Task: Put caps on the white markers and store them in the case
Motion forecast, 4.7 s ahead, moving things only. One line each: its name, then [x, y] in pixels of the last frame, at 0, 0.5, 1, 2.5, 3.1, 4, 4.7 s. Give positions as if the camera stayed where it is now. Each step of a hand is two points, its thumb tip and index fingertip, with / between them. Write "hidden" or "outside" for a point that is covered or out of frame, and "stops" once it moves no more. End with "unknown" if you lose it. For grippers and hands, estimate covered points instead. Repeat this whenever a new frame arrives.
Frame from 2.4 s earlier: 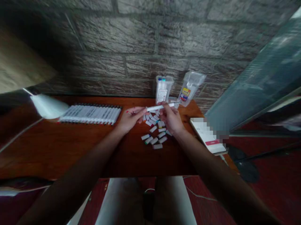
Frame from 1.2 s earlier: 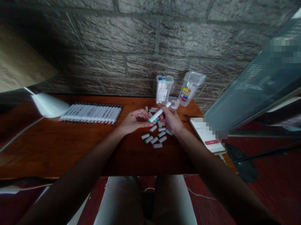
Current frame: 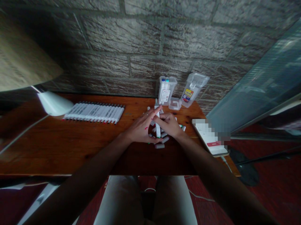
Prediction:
white marker with green end: [158, 122] [157, 124] [157, 124] [156, 123] [158, 122] [157, 119] [159, 116]
left hand: [161, 143]/[162, 106] [162, 146]/[164, 108] [161, 146]/[163, 107] [162, 140]/[164, 110] [163, 142]/[165, 107] [163, 139]/[162, 105] [161, 134]/[159, 102]
right hand: [151, 117]/[156, 127] [151, 119]/[159, 128] [151, 118]/[155, 125] [150, 117]/[154, 124] [151, 117]/[152, 121] [155, 111]/[155, 116] [156, 109]/[156, 113]

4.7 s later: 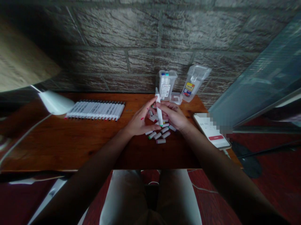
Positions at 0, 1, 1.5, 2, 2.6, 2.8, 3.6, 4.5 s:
white marker with green end: [159, 111] [156, 104] [151, 105] [150, 106] [147, 105] [146, 105] [144, 105] [146, 109]
left hand: [162, 129]/[159, 97] [154, 109]/[155, 103] [152, 107]/[152, 103] [152, 109]/[154, 102] [149, 107]/[149, 102] [148, 107]/[149, 102] [146, 106]/[147, 102] [149, 109]/[150, 107]
right hand: [156, 104]/[156, 108] [156, 103]/[155, 111] [154, 106]/[156, 108] [152, 109]/[154, 110] [159, 118]/[158, 118] [160, 119]/[158, 119] [153, 130]/[151, 129] [170, 106]/[171, 109]

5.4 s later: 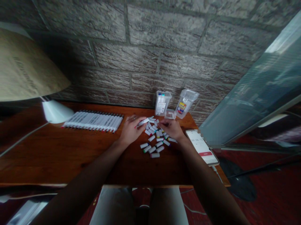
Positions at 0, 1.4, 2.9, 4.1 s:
white marker with green end: [142, 122] [140, 116] [134, 114] [132, 114]
white marker cap with green end: [147, 149] [147, 149] hidden [151, 143]
left hand: [146, 122]/[147, 119] [149, 119]/[149, 127] [138, 109]/[136, 120] [135, 108]/[134, 119]
right hand: [159, 123]/[158, 125] [152, 121]/[152, 116] [144, 146]/[145, 144] [149, 144]/[149, 142]

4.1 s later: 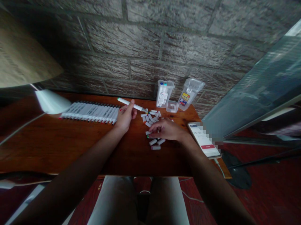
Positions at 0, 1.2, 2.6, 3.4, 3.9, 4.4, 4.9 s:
white marker with green end: [131, 104] [131, 106] [139, 106] [146, 113] [151, 110] [152, 109] [153, 107]
white marker cap with green end: [151, 136] [155, 109] [151, 118] [158, 124] [159, 121] hidden hidden
left hand: [135, 98]/[134, 111] [134, 104]/[137, 109] [146, 111]/[147, 108] [149, 115]/[152, 117] [147, 111]/[151, 110] [148, 112]/[151, 111] [149, 113]/[152, 111]
right hand: [150, 137]/[149, 134] [158, 110]/[159, 108] [149, 119]/[146, 118] [152, 113]/[149, 121] [155, 110]/[150, 117] [156, 108]/[153, 118] [157, 107]/[157, 120]

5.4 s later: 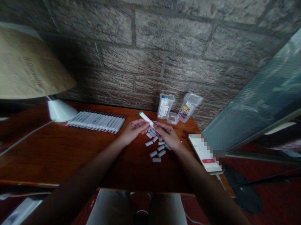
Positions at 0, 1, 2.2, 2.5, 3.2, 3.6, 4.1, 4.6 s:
white marker with green end: [149, 121] [146, 121] [148, 119] [148, 119] [149, 119] [162, 111] [184, 79] [175, 95]
white marker cap with green end: hidden [159, 128] [163, 123] [163, 123] [164, 123] [179, 112] [200, 75] [182, 85]
left hand: [150, 123]/[152, 124] [133, 107]/[146, 117] [135, 114]/[141, 116] [134, 113]/[140, 115] [135, 112]/[141, 114] [138, 112]/[143, 120] [142, 114]/[147, 122] [144, 115]/[146, 123]
right hand: [154, 125]/[151, 127] [152, 129]/[156, 127] [157, 124]/[161, 119] [156, 125]/[159, 120] [157, 124]/[161, 119] [175, 113]/[179, 113] [197, 73]/[199, 76] [180, 83]/[182, 82]

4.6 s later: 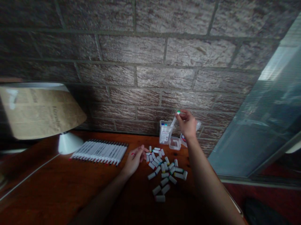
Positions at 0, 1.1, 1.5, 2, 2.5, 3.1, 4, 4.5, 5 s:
white marker with green end: [173, 123] [168, 132] stops
white marker cap with green end: [178, 114] [168, 124] stops
right hand: [176, 113]/[178, 111] [169, 125]/[166, 125] [169, 124]/[166, 124] [169, 124]/[167, 124] [169, 124]/[166, 124] [171, 123]/[168, 124] stops

